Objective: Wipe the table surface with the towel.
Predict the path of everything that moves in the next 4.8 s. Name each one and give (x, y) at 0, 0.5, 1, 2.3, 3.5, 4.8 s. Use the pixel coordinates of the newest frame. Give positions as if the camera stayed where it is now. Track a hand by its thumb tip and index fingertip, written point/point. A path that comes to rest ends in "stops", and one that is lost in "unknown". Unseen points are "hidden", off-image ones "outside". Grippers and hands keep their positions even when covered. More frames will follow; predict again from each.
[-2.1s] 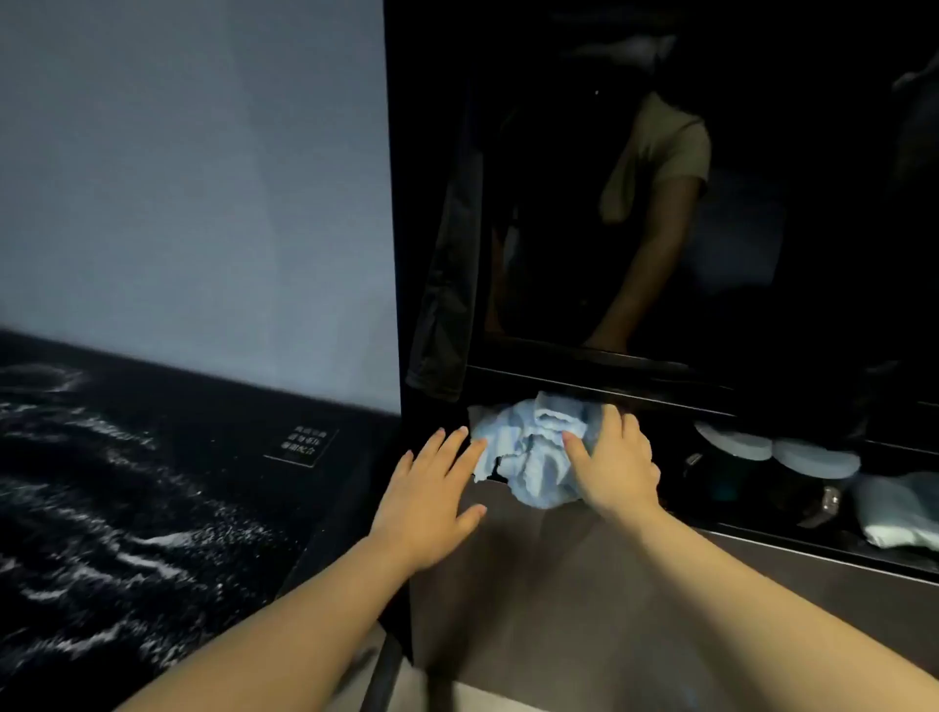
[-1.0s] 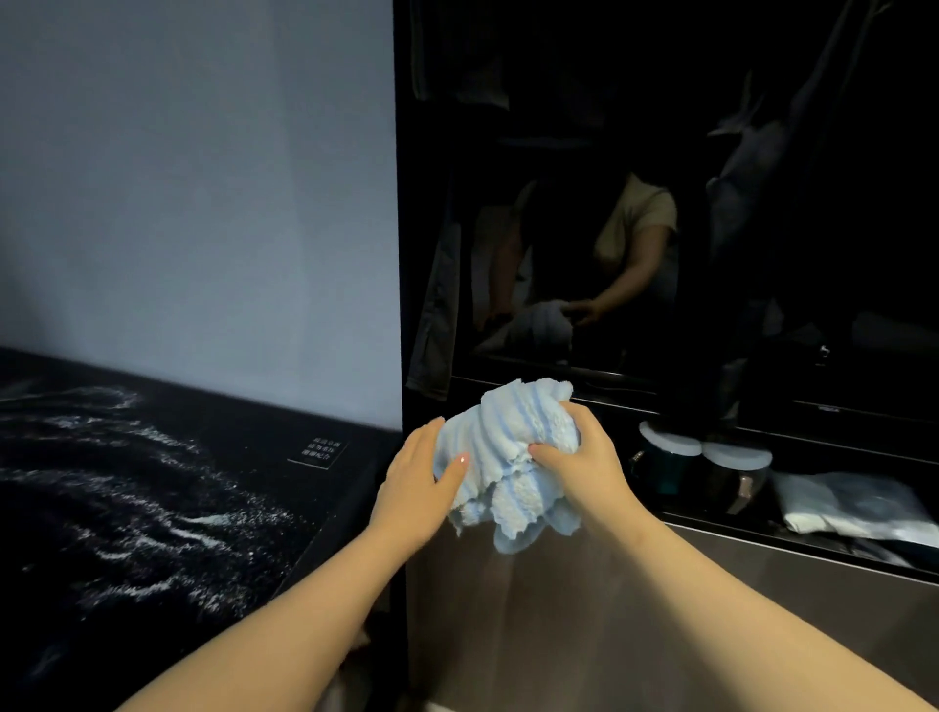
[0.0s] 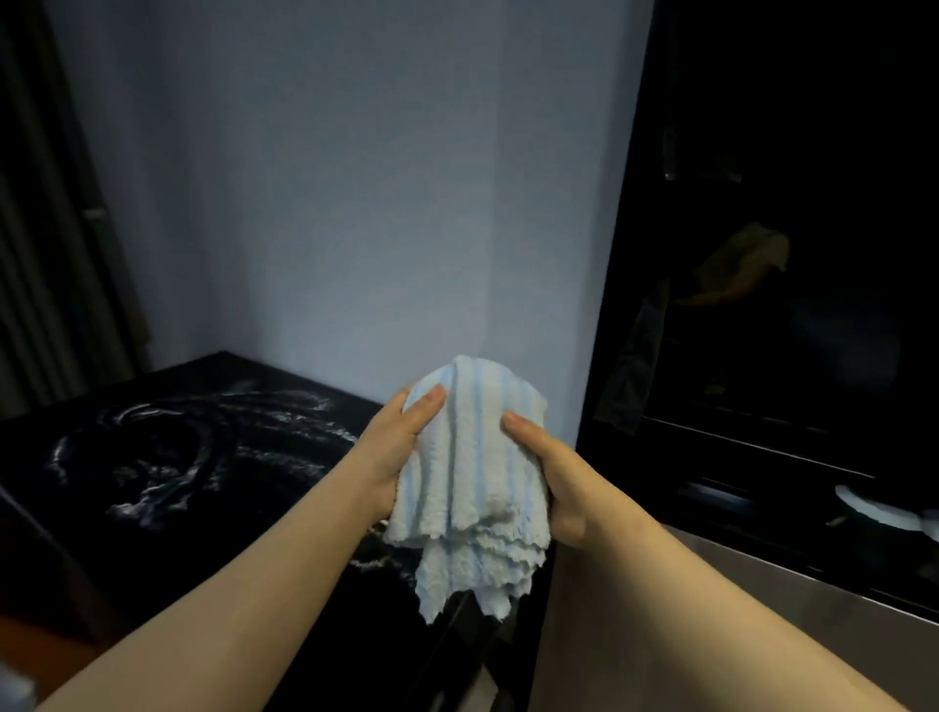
light blue striped towel: (472, 477) (460, 510) (548, 455) (534, 468) (519, 508) (472, 600)
left hand: (444, 388)/(449, 385) (380, 454)/(376, 439) (422, 489)/(412, 463) (449, 517)/(432, 477) (447, 519)/(432, 480) (361, 615)/(366, 579)
right hand: (495, 422)/(468, 422) (463, 461)/(503, 445) (538, 449)/(544, 411) (515, 453)/(516, 445) (504, 496)/(502, 478) (457, 591)/(456, 562)

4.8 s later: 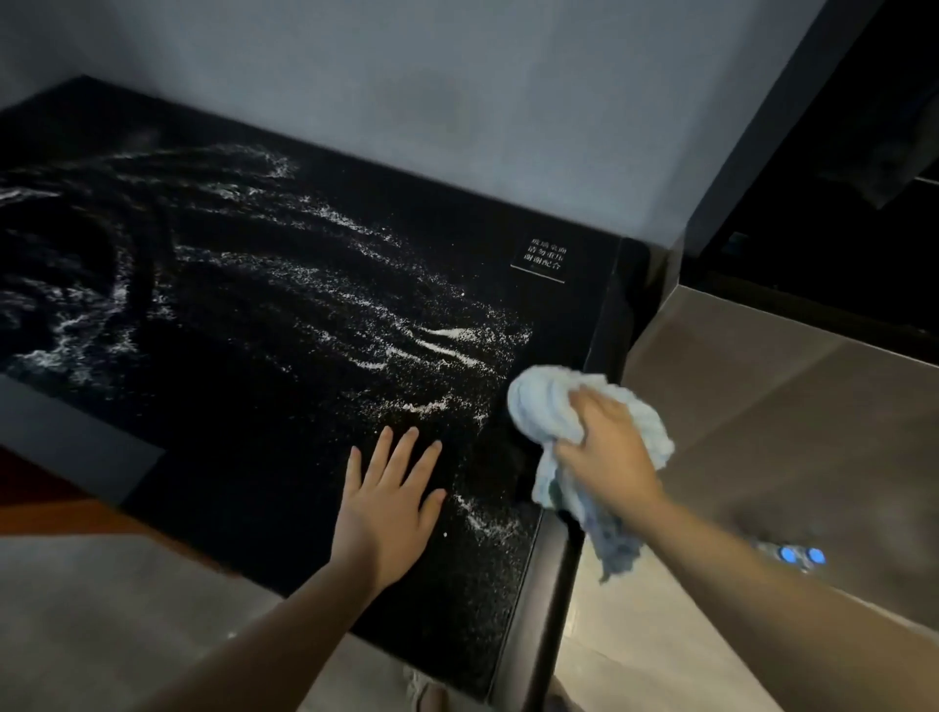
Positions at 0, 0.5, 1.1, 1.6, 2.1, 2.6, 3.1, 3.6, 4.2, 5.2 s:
light blue striped towel: (584, 448) (576, 475) (534, 500) (578, 432) (596, 382) (533, 550) (444, 686) (465, 695) (347, 691) (523, 527)
left hand: (442, 479)/(433, 428) (435, 496)/(427, 471) (443, 465)/(431, 475) (450, 438)/(441, 392) (443, 438)/(433, 392) (385, 503)/(380, 449) (342, 535)/(366, 493) (340, 562)/(362, 505) (289, 569)/(334, 526) (319, 435)/(349, 390)
right hand: (563, 439)/(552, 401) (546, 465)/(541, 414) (517, 564)/(479, 500) (554, 416)/(535, 375) (564, 387)/(555, 337) (510, 556)/(483, 496) (399, 678)/(375, 623) (416, 667)/(404, 605) (327, 640)/(346, 578) (505, 492)/(554, 442)

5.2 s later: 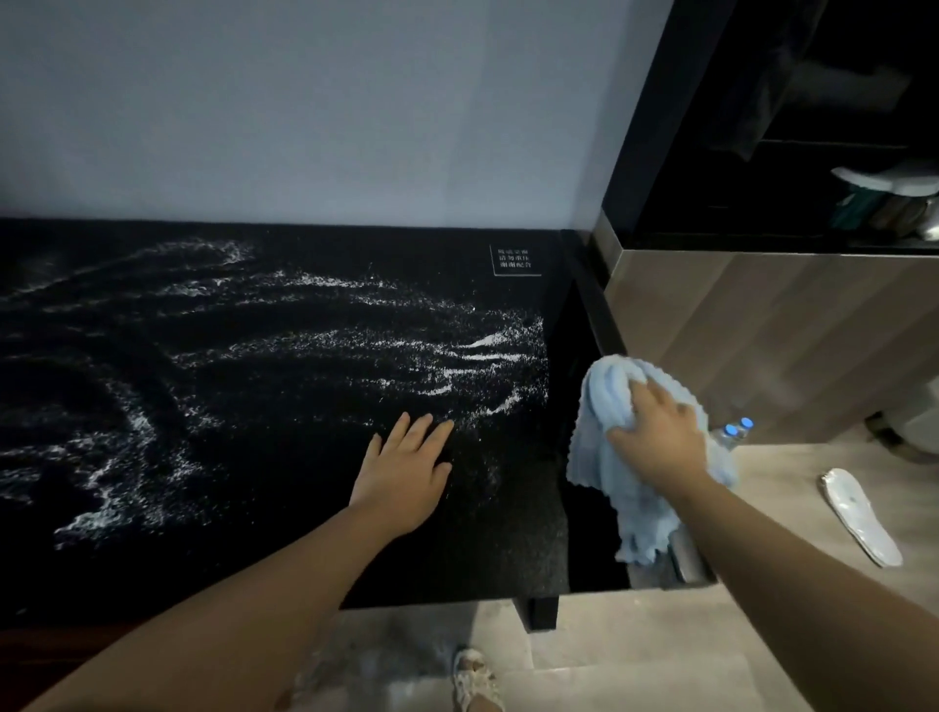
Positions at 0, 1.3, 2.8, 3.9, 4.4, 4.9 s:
light blue striped towel: (637, 448) (552, 252) (525, 275) (547, 268) (534, 256) (527, 252)
left hand: (445, 456)/(447, 411) (441, 279)/(437, 257) stops
right hand: (613, 429)/(625, 380) (551, 235)/(538, 212) (497, 253)/(482, 242) (509, 265)/(487, 259) (506, 240)/(493, 232) (477, 235)/(488, 224)

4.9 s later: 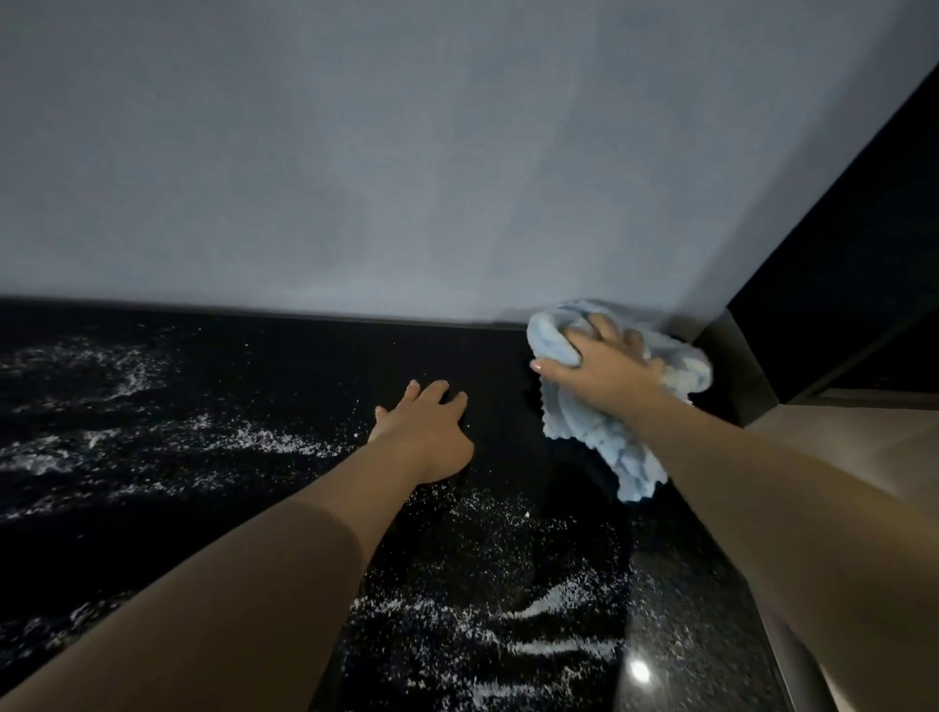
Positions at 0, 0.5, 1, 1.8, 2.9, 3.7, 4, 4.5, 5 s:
light blue striped towel: (613, 389) (632, 402) (689, 463) (614, 530) (565, 452) (664, 546) (675, 571) (685, 610) (695, 701)
left hand: (470, 436)/(463, 385) (464, 433)/(463, 384) (466, 449)/(462, 397) (457, 506)/(461, 456) (422, 434)/(416, 411) (473, 564)/(458, 506) (468, 560)/(460, 508) (467, 561)/(460, 508) (479, 627)/(464, 554)
right hand: (534, 357)/(547, 327) (580, 362)/(579, 323) (639, 425)/(622, 380) (571, 481)/(533, 434) (517, 438)/(483, 405) (627, 512)/(618, 450) (600, 558)/(592, 492) (622, 599)/(604, 537) (626, 677)/(610, 598)

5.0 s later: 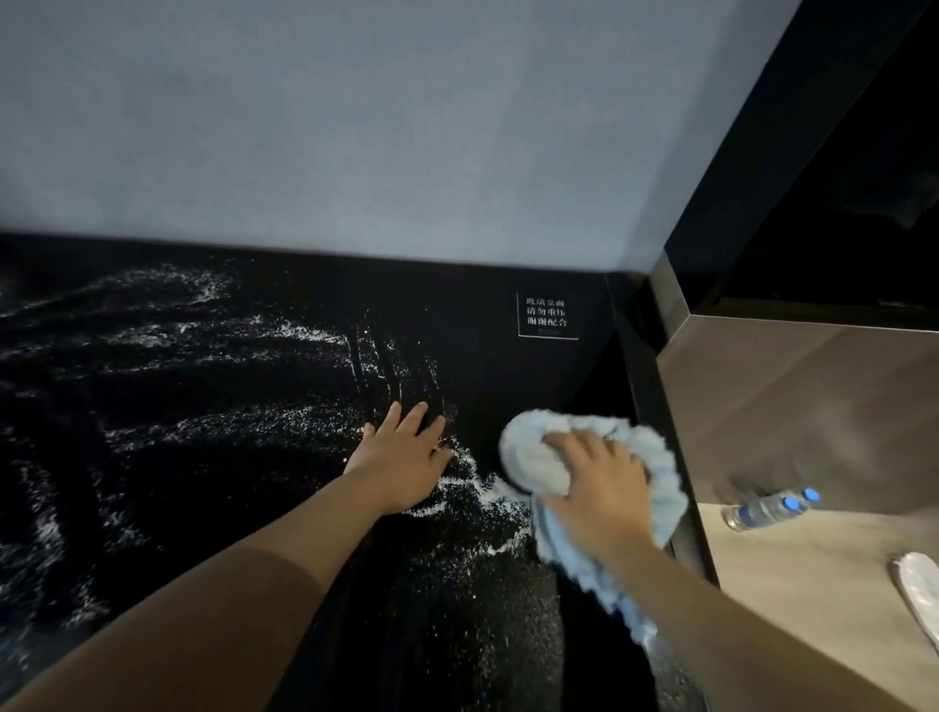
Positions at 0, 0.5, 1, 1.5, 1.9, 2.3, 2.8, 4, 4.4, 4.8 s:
light blue striped towel: (593, 496) (594, 529) (589, 551) (570, 538) (551, 531) (584, 523) (566, 602) (451, 694) (445, 683) (534, 491)
left hand: (446, 447)/(441, 410) (446, 474)/(444, 434) (447, 480)/(447, 435) (438, 481)/(448, 440) (434, 479)/(447, 442) (433, 483)/(445, 443) (431, 521)/(437, 476) (333, 583)/(340, 520) (321, 561)/(334, 504) (339, 455)/(346, 408)
right hand: (547, 482)/(542, 436) (538, 511)/(553, 460) (537, 523)/(549, 475) (522, 510)/(521, 459) (503, 531)/(479, 478) (530, 506)/(526, 449) (510, 587)/(512, 516) (404, 641)/(434, 561) (394, 618)/(431, 544) (512, 442)/(534, 399)

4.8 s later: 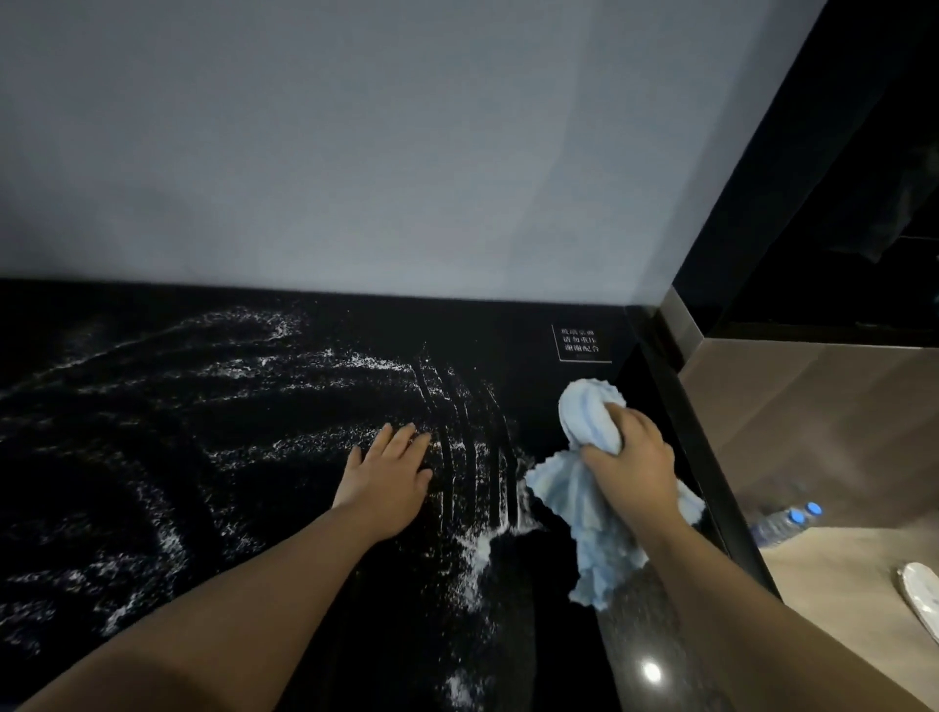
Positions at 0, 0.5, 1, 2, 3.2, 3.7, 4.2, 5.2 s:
light blue striped towel: (605, 484) (568, 360) (522, 341) (525, 383) (553, 592) (555, 680) outside outside
left hand: (428, 464)/(426, 425) (405, 411)/(381, 380) (408, 415)/(391, 377) (396, 408)/(392, 379) (393, 562)/(403, 503) (392, 604)/(405, 537) (397, 643)/(408, 569) outside/(374, 658)
right hand: (583, 443)/(595, 407) (533, 348)/(532, 316) (485, 338)/(474, 312) (494, 365)/(478, 352) (518, 597)/(479, 549) (519, 660)/(495, 593) (503, 700)/(511, 618) outside/(527, 671)

